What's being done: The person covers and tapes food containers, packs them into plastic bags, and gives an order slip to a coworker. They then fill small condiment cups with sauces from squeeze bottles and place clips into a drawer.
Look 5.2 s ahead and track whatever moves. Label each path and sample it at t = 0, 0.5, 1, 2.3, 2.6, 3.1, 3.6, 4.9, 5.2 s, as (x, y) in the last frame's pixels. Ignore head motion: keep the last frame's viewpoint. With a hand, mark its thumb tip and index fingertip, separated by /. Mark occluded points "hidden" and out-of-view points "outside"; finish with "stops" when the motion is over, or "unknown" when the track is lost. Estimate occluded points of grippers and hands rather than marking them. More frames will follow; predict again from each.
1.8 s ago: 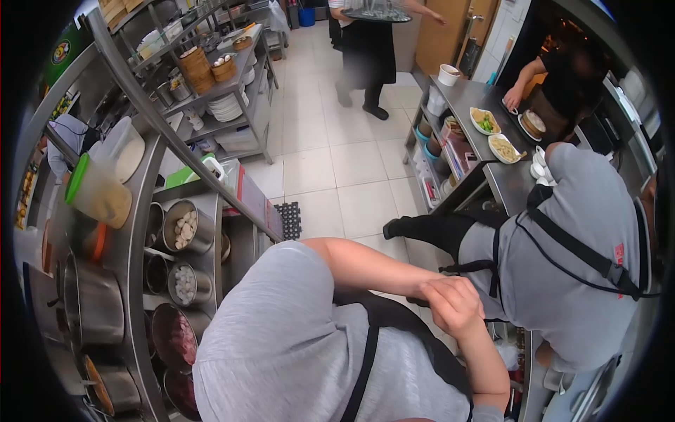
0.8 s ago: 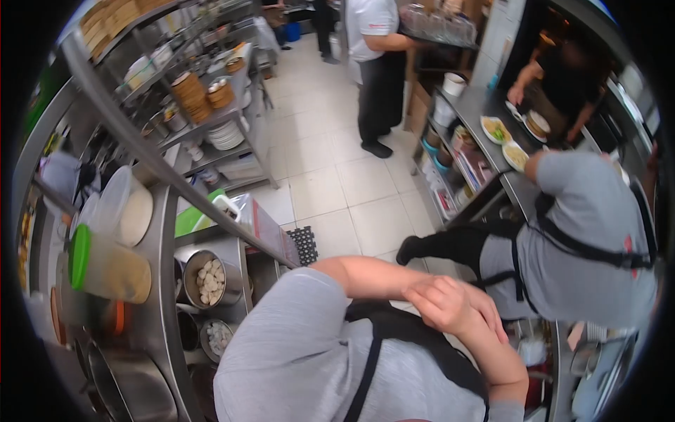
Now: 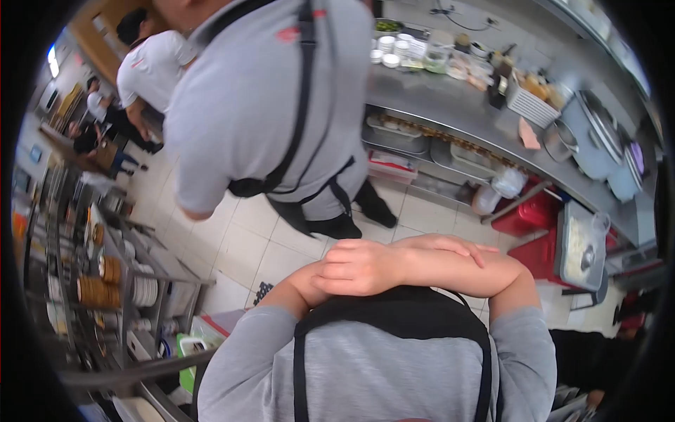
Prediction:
white paper tub of braised meat: (241, 74) (241, 74) (241, 74) (248, 68) (298, 32) (440, 51) (459, 54) (456, 54) (454, 62)
pink cleaning cloth: (528, 134) (528, 134) (524, 124) (404, 70) (384, 79) (458, 64) (474, 54) (475, 61) (475, 67)
left hand: (446, 251)/(474, 248) (399, 139)/(418, 144) (311, 121)/(317, 122) (240, 70)/(241, 72) (284, 33)/(288, 35) (429, 44)/(430, 48) (450, 52)/(450, 64) (449, 52)/(448, 61) (447, 58)/(445, 67)
right hand: (337, 278)/(323, 274) (453, 110)/(449, 100) (516, 124)/(518, 123) (394, 77)/(401, 66) (383, 83)/(378, 78) (456, 56)/(450, 54) (472, 56)/(473, 52) (473, 69)/(471, 57) (477, 76)/(475, 65)

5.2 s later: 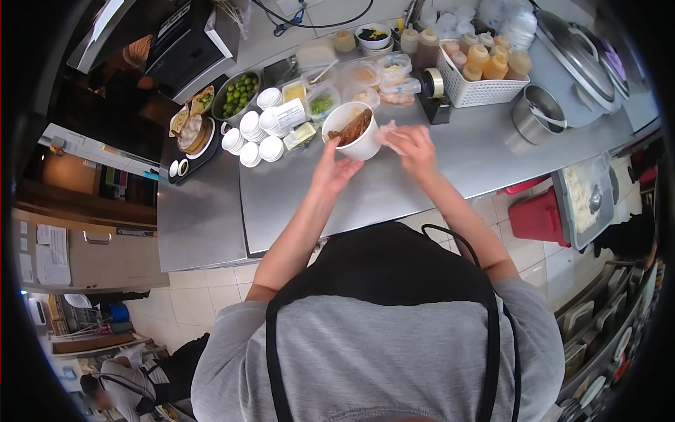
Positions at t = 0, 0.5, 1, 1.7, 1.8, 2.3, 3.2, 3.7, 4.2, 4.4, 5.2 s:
white paper tub of braised meat: (352, 131) (352, 178) (353, 178) (353, 175) (352, 175) (304, 193) (319, 169) stops
pink cleaning cloth: (391, 137) (407, 151) (338, 156) (387, 159) (392, 166) (431, 150) (413, 140) stops
left hand: (338, 134)/(343, 136) (343, 168)/(344, 168) (331, 167)/(329, 170) (349, 152)/(348, 151) (349, 150)/(345, 150) (282, 181)/(282, 179) (298, 164)/(296, 163) (294, 65)/(293, 65) unknown
right hand: (402, 144)/(390, 131) (398, 135)/(398, 130) (334, 159)/(335, 154) (366, 146)/(364, 144) (374, 159)/(371, 157) (407, 148)/(404, 130) (403, 119)/(406, 96) unknown

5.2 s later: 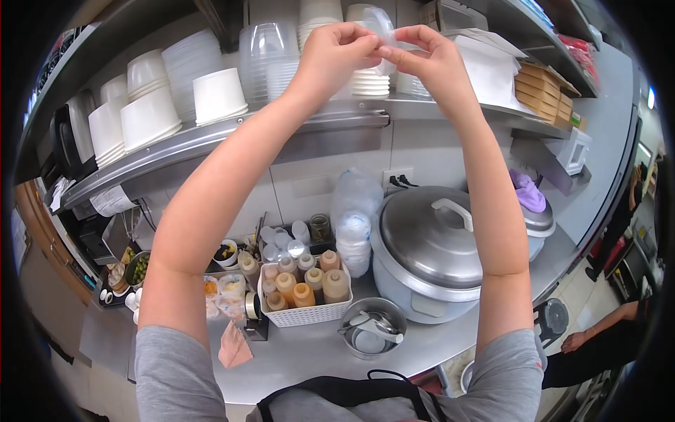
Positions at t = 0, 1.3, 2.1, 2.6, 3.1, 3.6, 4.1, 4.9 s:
clear round plastic lid: (379, 38) hidden (303, 53) (207, 94) (173, 196) (178, 331) (156, 344) (167, 349)
left hand: (383, 38)/(381, 42) (318, 81)/(313, 83) (288, 57)/(299, 61) (196, 91)/(207, 96) (164, 220)/(173, 220) (95, 319)/(101, 318) (148, 336)/(151, 334) (160, 335)/(166, 337)
right hand: (387, 47)/(396, 37) (406, 22)/(409, 20) (351, 43)/(345, 40) (408, 72)/(406, 69) (233, 134)/(234, 110) (184, 310)/(186, 308) (164, 332)/(167, 330) (172, 334)/(178, 335)

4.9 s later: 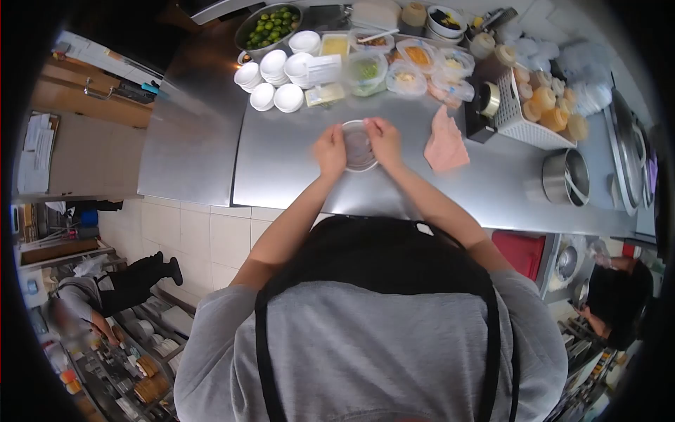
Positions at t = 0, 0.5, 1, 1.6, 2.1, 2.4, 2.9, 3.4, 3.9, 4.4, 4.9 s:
white paper tub of braised meat: (358, 147) (399, 146) (402, 147) (402, 147) (402, 147) (402, 147) (388, 154) (396, 153) (396, 153) (396, 153) (386, 152)
clear round plastic lid: (358, 145) (400, 144) (403, 145) (403, 145) (403, 145) (403, 145) (387, 153) (393, 152) (393, 152) (393, 152) (385, 150)
strip of clear tape: hidden hidden hidden hidden (447, 144) (395, 149) (390, 157) (411, 159) (411, 159) (411, 159) (393, 156)
strip of clear tape: hidden hidden hidden hidden hidden hidden hidden (494, 124) (474, 192) (390, 169) (384, 162)
left hand: (338, 120)/(341, 123) (393, 134)/(386, 115) (410, 122)/(402, 100) (490, 129)/(491, 133) (424, 100)/(422, 101) (371, 117)/(371, 119) (359, 147)/(361, 148) (490, 138)/(493, 140) (475, 134)/(471, 131) (376, 105)/(374, 104) (374, 131)/(375, 132)
right hand: (367, 119)/(369, 119) (410, 133)/(415, 120) (488, 128)/(494, 119) (501, 194)/(496, 192) (457, 189)/(453, 193) (407, 175)/(409, 174) (426, 152)/(429, 144) (499, 121)/(495, 120) (486, 221)/(482, 221) (411, 193)/(411, 196) (402, 176)/(407, 159)

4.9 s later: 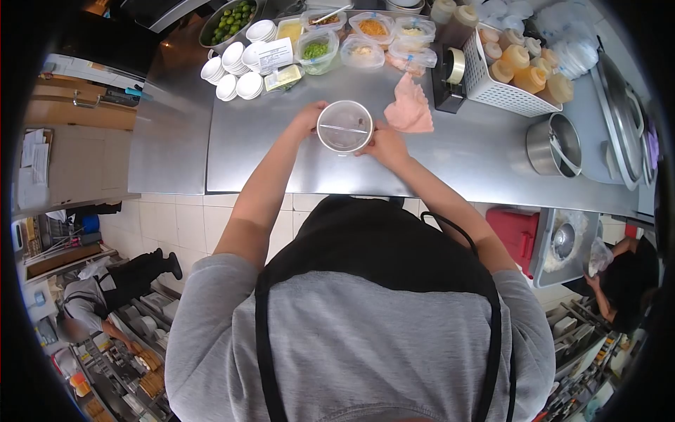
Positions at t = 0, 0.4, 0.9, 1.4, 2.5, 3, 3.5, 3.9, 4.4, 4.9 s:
white paper tub of braised meat: (345, 128) (344, 127) (336, 126) (238, 139) (233, 133) stops
pink cleaning cloth: (409, 107) (410, 97) (405, 119) (353, 182) (400, 92) stops
clear round plastic lid: (345, 126) (344, 126) (336, 125) (233, 137) (224, 134) stops
strip of clear tape: (345, 129) (343, 128) (337, 127) (234, 137) hidden hidden hidden hidden hidden hidden
plastic drawer with red front: hidden hidden hidden hidden (266, 217) (307, 185) (309, 200) stops
translucent plastic bag: hidden hidden hidden hidden hidden hidden (315, 197) (316, 198) (306, 246) (262, 287)
left hand: (333, 107)/(334, 108) (318, 118)/(318, 120) (309, 128)/(309, 130) (227, 157)/(228, 156) (297, 302)/(297, 303) (325, 281)/(327, 283) (324, 272)/(327, 274) (326, 273)/(328, 275) (307, 255)/(313, 255) (225, 278)/(224, 270)
right hand: (362, 150)/(367, 133) (394, 117)/(394, 110) (409, 125)/(402, 116) (352, 192)/(343, 187) (284, 223)/(281, 217) (321, 200)/(319, 195) (319, 197)/(320, 193) (317, 199)/(314, 197) (313, 261)/(310, 257) (302, 282)/(299, 274)

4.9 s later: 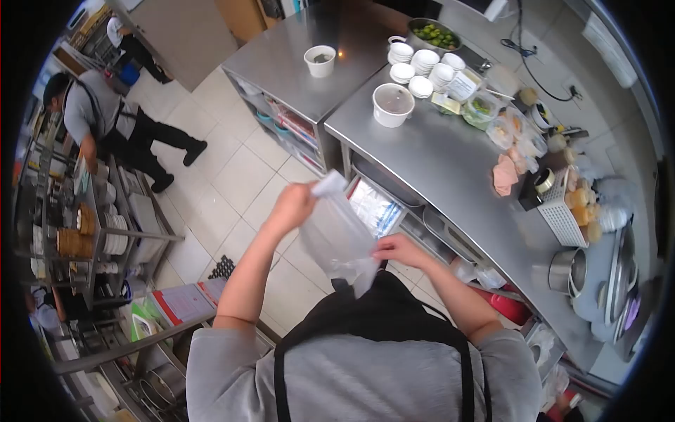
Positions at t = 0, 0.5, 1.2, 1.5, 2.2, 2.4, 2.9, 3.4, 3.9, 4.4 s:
white paper tub of braised meat: (392, 105) (392, 105) (392, 105) (392, 105) (392, 105) (392, 105) (392, 105) (392, 105) (393, 104) (451, 137)
clear round plastic lid: (393, 99) (393, 99) (393, 99) (393, 99) (393, 99) (393, 99) (393, 99) (393, 99) (394, 101) (453, 135)
strip of clear tape: hidden hidden hidden hidden (414, 90) (414, 90) (414, 90) (427, 104) (441, 120) (453, 137)
translucent plastic bag: (340, 234) (461, 182) (495, 115) (473, 116) (479, 132) (486, 132) (501, 133) (426, 154) (441, 166) (444, 159)
left hand: (319, 198)/(321, 191) (447, 148)/(445, 150) (483, 71)/(483, 78) (460, 75)/(459, 80) (454, 110)/(450, 103) (451, 110)/(452, 97) (478, 108)/(484, 101) (390, 118)/(401, 116) (406, 143)/(421, 140) (414, 125)/(430, 115)
right hand: (380, 254)/(377, 247) (505, 178)/(506, 168) (524, 138)/(509, 129) (503, 139)/(500, 140) (515, 147)/(517, 148) (534, 150)/(534, 147) (500, 123)/(498, 118) (445, 175)/(442, 177) (411, 102)/(407, 97) (470, 134)/(461, 126)

